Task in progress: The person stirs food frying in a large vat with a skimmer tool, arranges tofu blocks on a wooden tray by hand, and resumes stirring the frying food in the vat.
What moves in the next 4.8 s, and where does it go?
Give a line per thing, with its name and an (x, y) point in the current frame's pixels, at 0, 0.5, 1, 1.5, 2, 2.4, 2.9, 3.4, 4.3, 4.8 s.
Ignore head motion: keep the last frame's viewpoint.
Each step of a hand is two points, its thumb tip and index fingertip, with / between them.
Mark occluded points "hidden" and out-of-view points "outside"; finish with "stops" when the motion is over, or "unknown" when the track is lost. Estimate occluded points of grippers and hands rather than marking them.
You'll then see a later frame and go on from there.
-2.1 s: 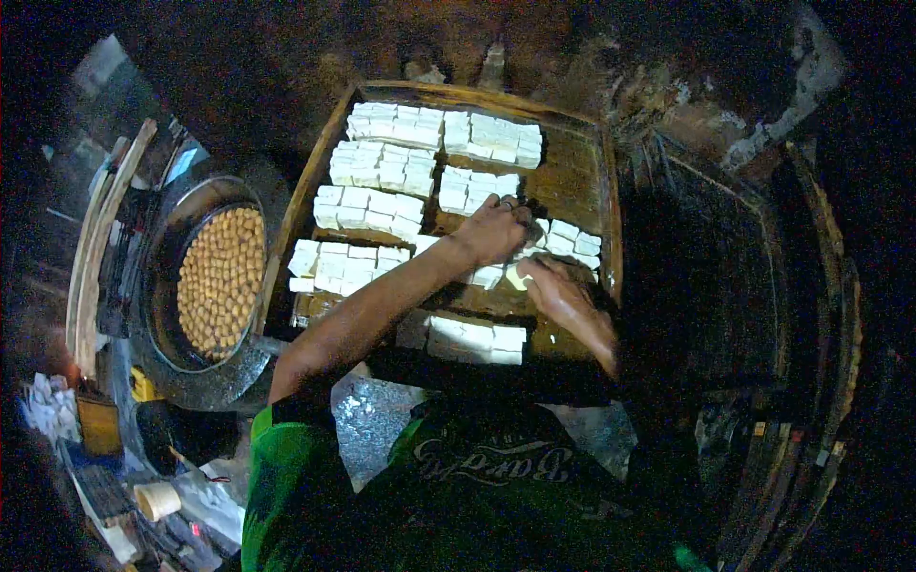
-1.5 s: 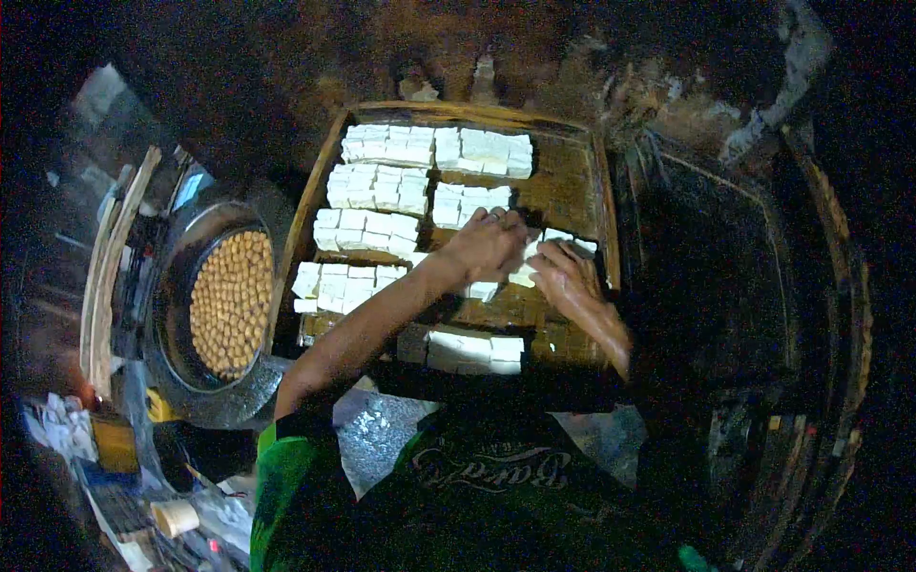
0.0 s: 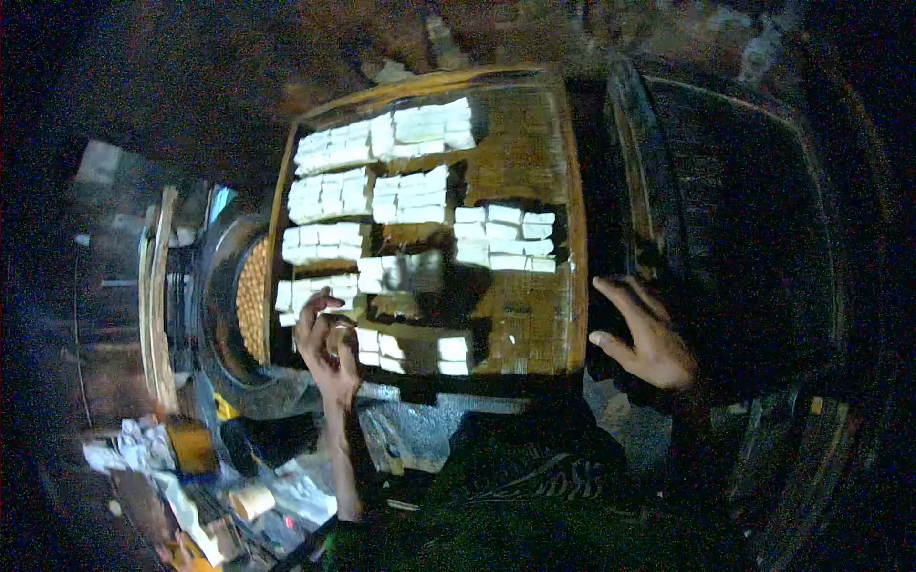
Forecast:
long wooden-handled wire skimmer: hidden hidden (261, 463) (261, 463) (261, 463) (261, 463) (261, 463) (261, 463) (246, 460) (235, 427)
left hand: (342, 334)/(345, 330) (345, 503)/(334, 490) (398, 547)/(399, 538) (353, 526)/(345, 507) (402, 518)/(403, 500) (404, 528)/(401, 511) (411, 520)/(417, 518) (449, 546)/(455, 543) (270, 522)/(274, 520) (257, 503)/(261, 501)
right hand: (601, 333)/(606, 281) (515, 441)/(517, 431) (607, 487)/(603, 467) (507, 550)/(484, 526) (581, 513)/(581, 484) (537, 505)/(532, 492) (519, 451)/(519, 436) (451, 435)/(459, 440) (257, 470)/(260, 469) (253, 451)/(251, 444)

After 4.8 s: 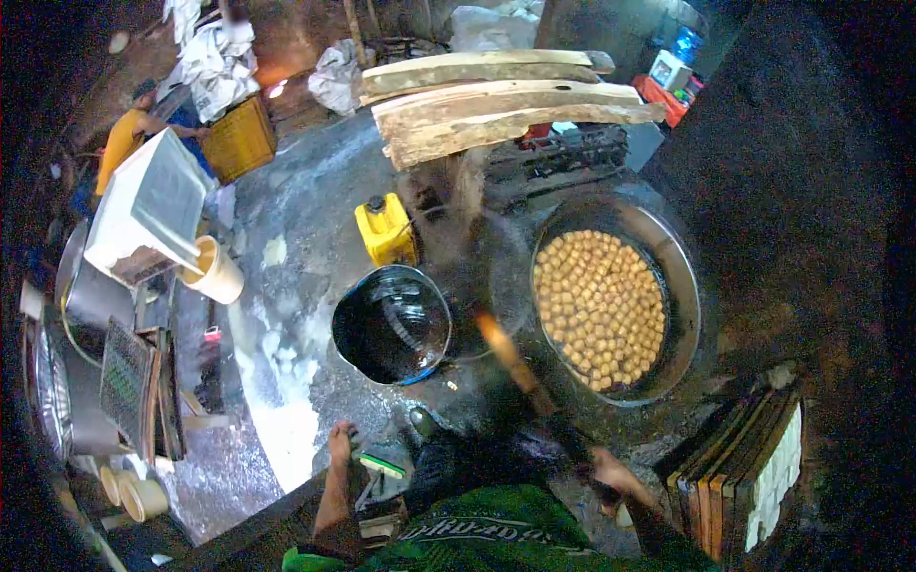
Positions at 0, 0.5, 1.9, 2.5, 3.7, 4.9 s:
long wooden-handled wire skimmer: (512, 360) (686, 344) (636, 292) (696, 315) (649, 348) (662, 364)
left hand: (344, 422)/(351, 424) (372, 466)/(381, 460) (406, 499)/(406, 501) (408, 452)/(408, 455) (406, 468)/(410, 469) (401, 452)/(401, 455)
right hand: (587, 469)/(586, 455) (654, 404)/(660, 405) (634, 349)/(639, 336) (684, 363)/(691, 353) (644, 396)/(650, 394) (675, 441)/(665, 436)

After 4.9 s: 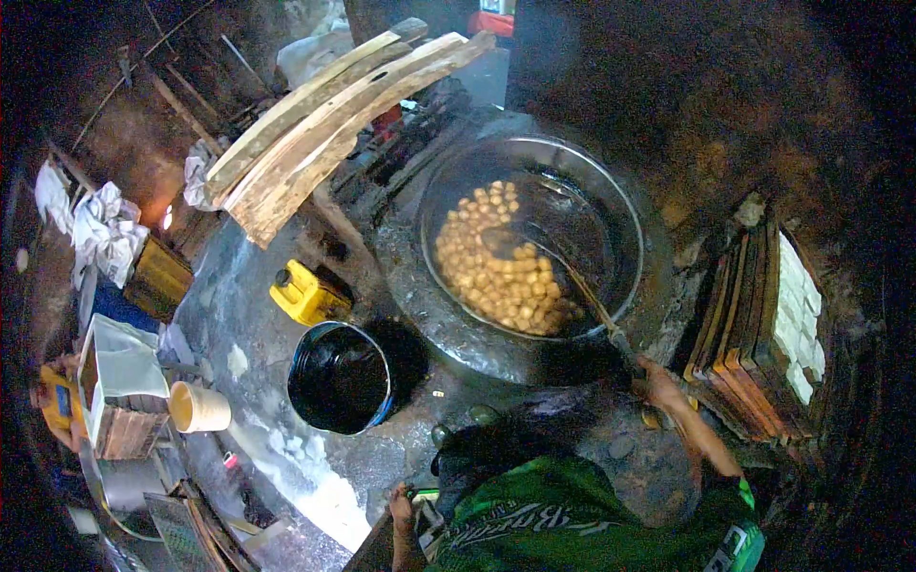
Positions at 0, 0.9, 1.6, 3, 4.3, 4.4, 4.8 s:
long wooden-handled wire skimmer: (584, 290) (580, 235) (529, 307) (581, 282) (649, 315) (647, 295) (658, 324)
left hand: (402, 485)/(405, 487) (411, 494)/(416, 494) (402, 487)/(407, 487) (496, 538)/(500, 537) (523, 493)/(522, 494) (524, 499)/(522, 497) (523, 513)/(522, 511)
right hand: (638, 364)/(627, 363) (590, 257)/(581, 261) (546, 355)/(528, 355) (590, 330)/(583, 332) (711, 399)/(709, 387) (712, 401)/(711, 390) (717, 412)/(715, 402)

